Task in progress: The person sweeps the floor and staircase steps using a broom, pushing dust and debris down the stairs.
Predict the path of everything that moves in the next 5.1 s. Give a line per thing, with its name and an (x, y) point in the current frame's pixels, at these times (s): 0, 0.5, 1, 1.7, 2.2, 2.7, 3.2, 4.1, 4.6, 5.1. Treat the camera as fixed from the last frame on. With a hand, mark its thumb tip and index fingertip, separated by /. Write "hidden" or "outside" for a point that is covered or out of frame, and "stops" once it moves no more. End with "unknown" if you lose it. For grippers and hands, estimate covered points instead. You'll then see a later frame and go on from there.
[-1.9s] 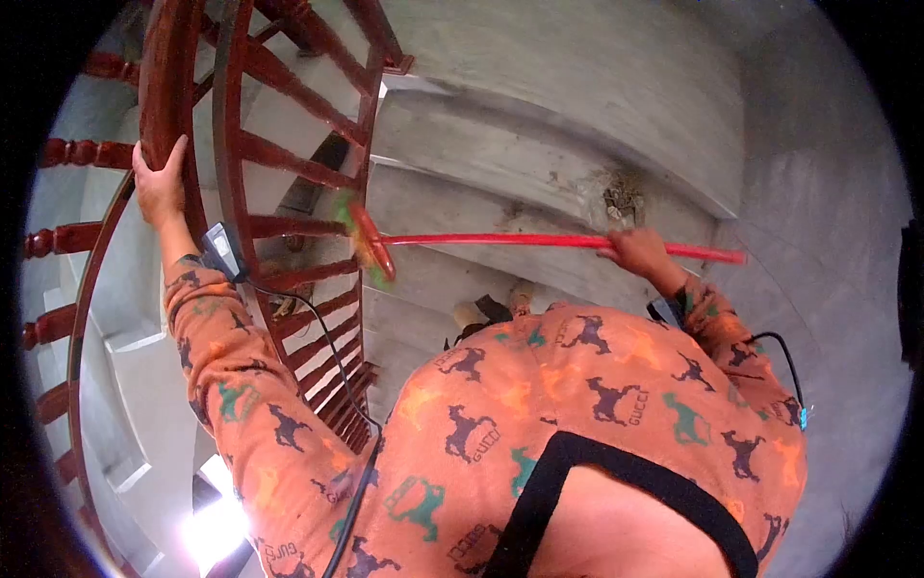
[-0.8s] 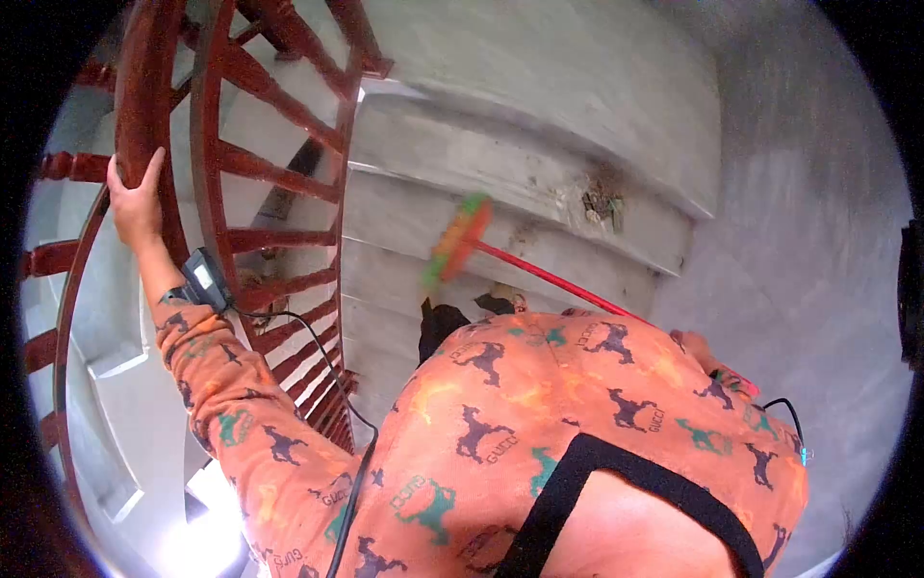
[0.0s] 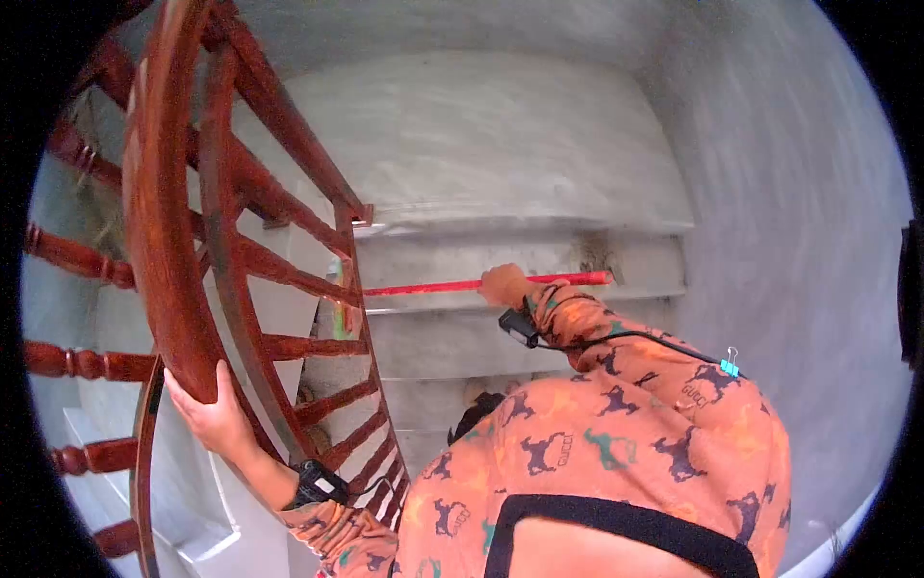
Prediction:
red-handled broom with green bristles: (440, 286) (606, 312) (601, 295) (632, 332) (635, 322) (523, 302) (526, 290) (630, 325) (684, 311) (677, 328)
pile of dust and debris with a green scrap: (595, 256) (595, 256) (594, 258) (598, 322) (584, 348) stops
left hand: (214, 364)/(165, 369) (210, 367)/(164, 374) (172, 291)/(133, 303) (177, 284)/(145, 294) (178, 285)/(151, 290) (197, 259)/(162, 262) (222, 235)/(174, 238) (186, 276)/(166, 270) (183, 290)/(164, 293) (174, 290)/(151, 291)
right hand: (485, 292)/(498, 286) (679, 361)/(691, 364) (642, 349)/(652, 353) (660, 402)/(666, 416) (664, 382)/(672, 391) (583, 319)/(596, 311) (593, 311)/(610, 310) (672, 363)/(684, 370) (702, 366)/(711, 379) (698, 381)/(706, 400)

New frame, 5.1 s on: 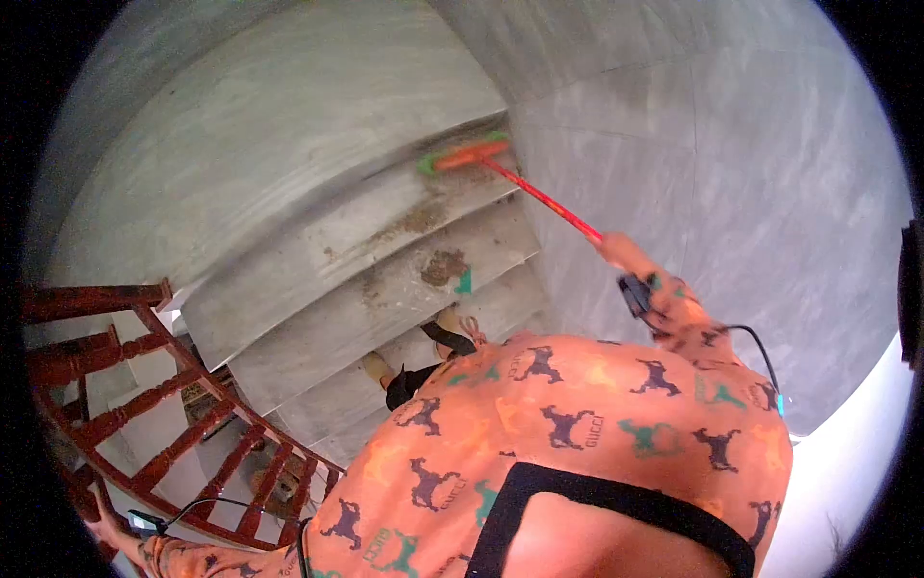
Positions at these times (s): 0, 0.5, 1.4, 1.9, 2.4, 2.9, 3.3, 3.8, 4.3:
red-handled broom with green bristles: (536, 194) (535, 241) (369, 263) (356, 236) (389, 260) (390, 272) (381, 269) (367, 287) hidden
right hand: (588, 239)/(605, 252) (585, 295)/(600, 314) (466, 261)/(478, 252) (441, 221)/(453, 214) (483, 247)/(491, 232) (483, 251)/(490, 236) (469, 252)/(477, 236) (452, 250)/(458, 234) unknown

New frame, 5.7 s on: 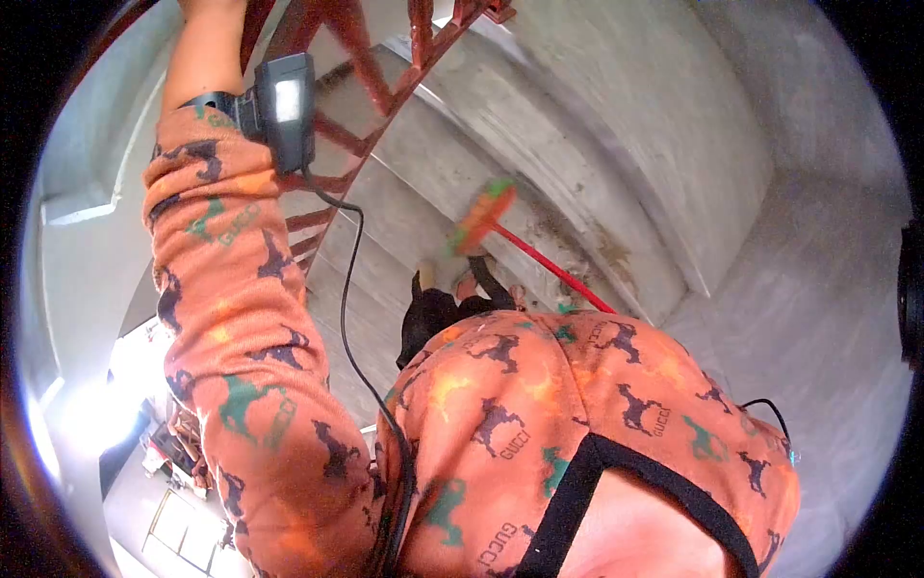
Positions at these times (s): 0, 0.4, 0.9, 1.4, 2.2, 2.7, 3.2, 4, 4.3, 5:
red-handled broom with green bristles: (546, 263) (494, 175) (544, 273) (443, 229) (455, 256) (549, 335) (575, 324) (627, 358) (663, 338) (650, 371)
right hand: (619, 321)/(626, 325) (523, 206)/(537, 207) (597, 345)/(607, 353) (467, 252)/(473, 251) (478, 285)/(485, 290) (575, 368)/(583, 371) (582, 385)/(584, 391) (608, 424)/(600, 437) (634, 390)/(626, 398) (615, 419)/(602, 430)

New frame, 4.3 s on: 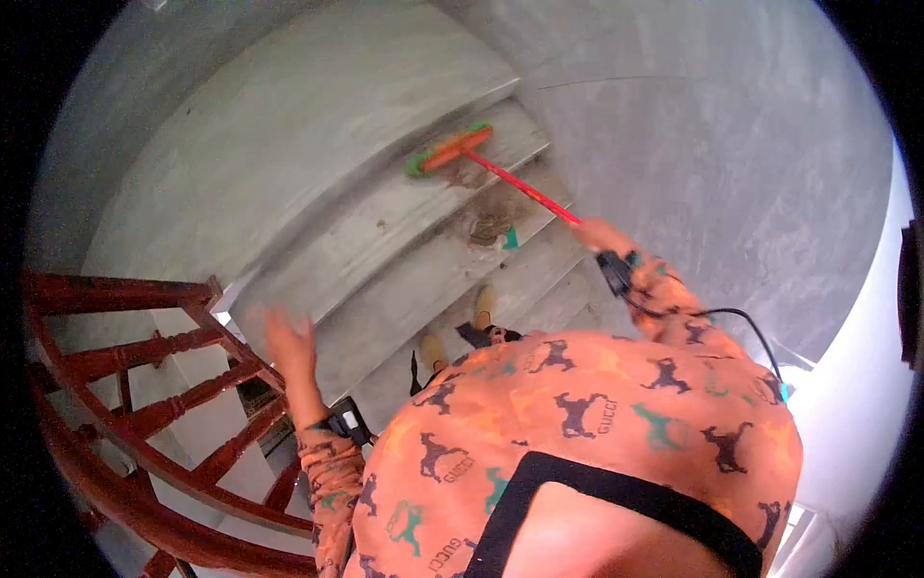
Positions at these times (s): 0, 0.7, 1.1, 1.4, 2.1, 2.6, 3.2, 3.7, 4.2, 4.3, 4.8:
red-handled broom with green bristles: (523, 188) (554, 212) (557, 242) (553, 169) (556, 192) (505, 202) (497, 264) (480, 260) (392, 320) (402, 317) (514, 272)
left hand: (302, 322)/(279, 308) (356, 371)/(350, 368) (354, 338)/(344, 329) (366, 386)/(361, 384) (361, 365)/(353, 358) (222, 413)/(198, 415) (197, 513)/(174, 530) (179, 490)/(152, 515) (182, 524)/(161, 513) (164, 512)/(146, 517) (236, 523)/(207, 538)
right hand: (572, 231)/(582, 237) (595, 265)/(607, 275) (598, 302)/(610, 313) (597, 233)/(607, 245) (582, 258)/(592, 274) (546, 254)/(555, 270) (569, 299)/(582, 305) (569, 270)/(579, 266) (415, 315)/(419, 301) (434, 305)/(441, 293) (582, 272)/(588, 266)

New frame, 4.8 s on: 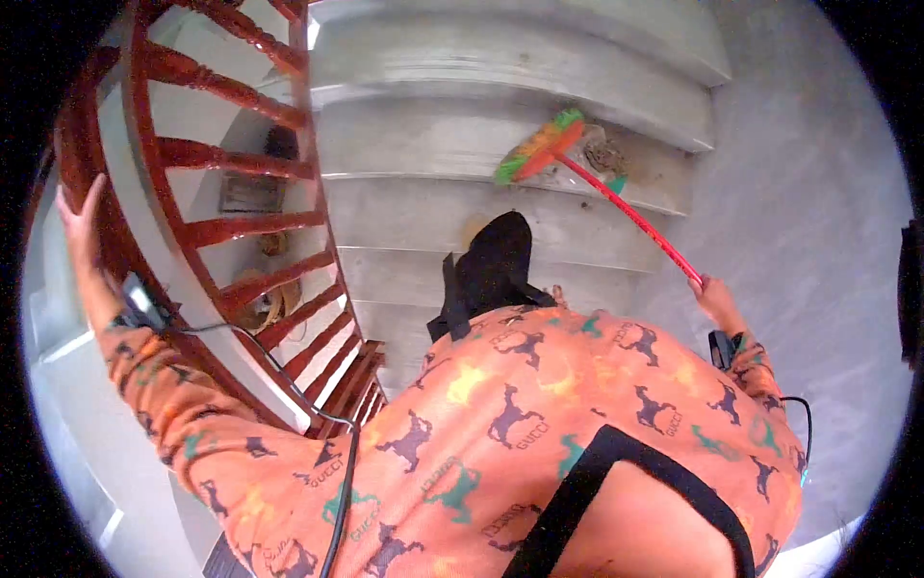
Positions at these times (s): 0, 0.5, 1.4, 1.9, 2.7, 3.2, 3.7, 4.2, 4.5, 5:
red-handled broom with green bristles: (621, 205) (483, 216) (546, 257) (598, 270) (625, 209) (635, 265) (651, 280) (660, 261) (576, 226) (647, 230)
pile of dust and debris with a green scrap: (603, 156) (603, 156) (603, 156) (603, 156) (621, 158) (601, 234) (604, 252) stops
left hand: (97, 167)/(71, 168) (80, 182)/(52, 186) (89, 179)/(81, 170) (93, 178)/(74, 177) (100, 200)/(86, 195) (108, 197)/(102, 185) (105, 204)/(99, 192) (110, 212)/(96, 197) (100, 212)/(94, 192) (109, 205)/(91, 203)
right hand: (687, 271)/(695, 274) (514, 221)/(527, 214) (600, 283)/(615, 284) (638, 311)/(650, 317) (640, 279)/(645, 296) (650, 358)/(650, 378) (657, 361)/(655, 384) (662, 334)/(661, 355) (619, 306)/(629, 322) (671, 290)/(676, 309)

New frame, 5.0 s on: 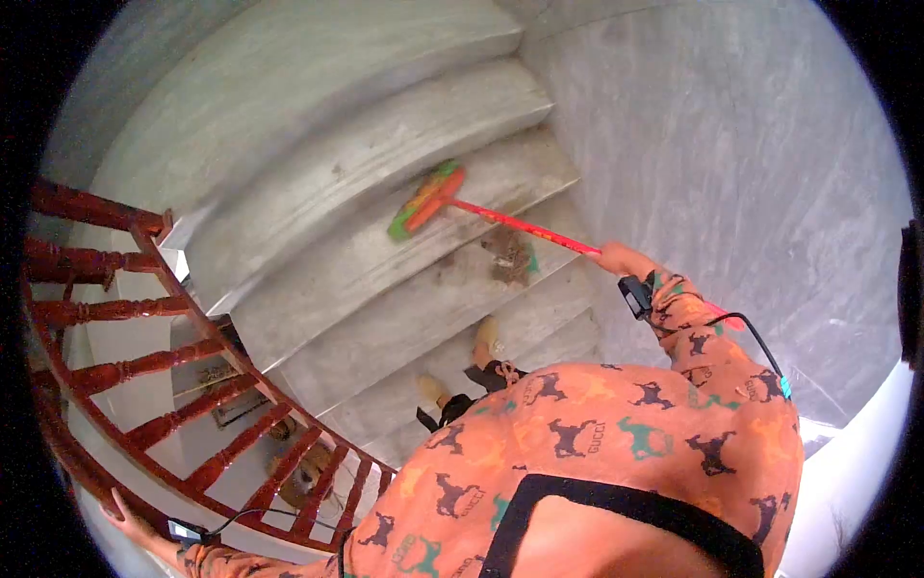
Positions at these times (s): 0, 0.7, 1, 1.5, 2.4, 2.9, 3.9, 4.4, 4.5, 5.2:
red-handled broom with green bristles: (528, 228) (591, 235) (612, 232) (588, 264) (558, 283) (582, 235) (595, 247) (572, 323) (573, 319) (545, 337)
pile of dust and debris with a green scrap: (510, 256) (510, 256) (510, 256) (510, 256) (510, 256) (510, 256) (510, 256) (510, 256) (510, 256) (511, 292)
left hand: (113, 490)/(97, 494) (122, 474)/(109, 491) (126, 465)/(112, 483) (131, 458)/(113, 474) (249, 414)/(219, 405) (324, 411)/(303, 396) (348, 396)/(330, 379) (358, 395)/(344, 379) (359, 396)/(346, 380) (351, 386)/(340, 373)
right hand: (583, 253)/(601, 262) (630, 278)/(640, 292) (644, 275)/(651, 286) (632, 314)/(641, 334) (578, 330)/(583, 348) (606, 264)/(614, 278) (624, 284)/(629, 299) (603, 381)/(607, 393) (603, 381)/(606, 390) (578, 387)/(583, 398)

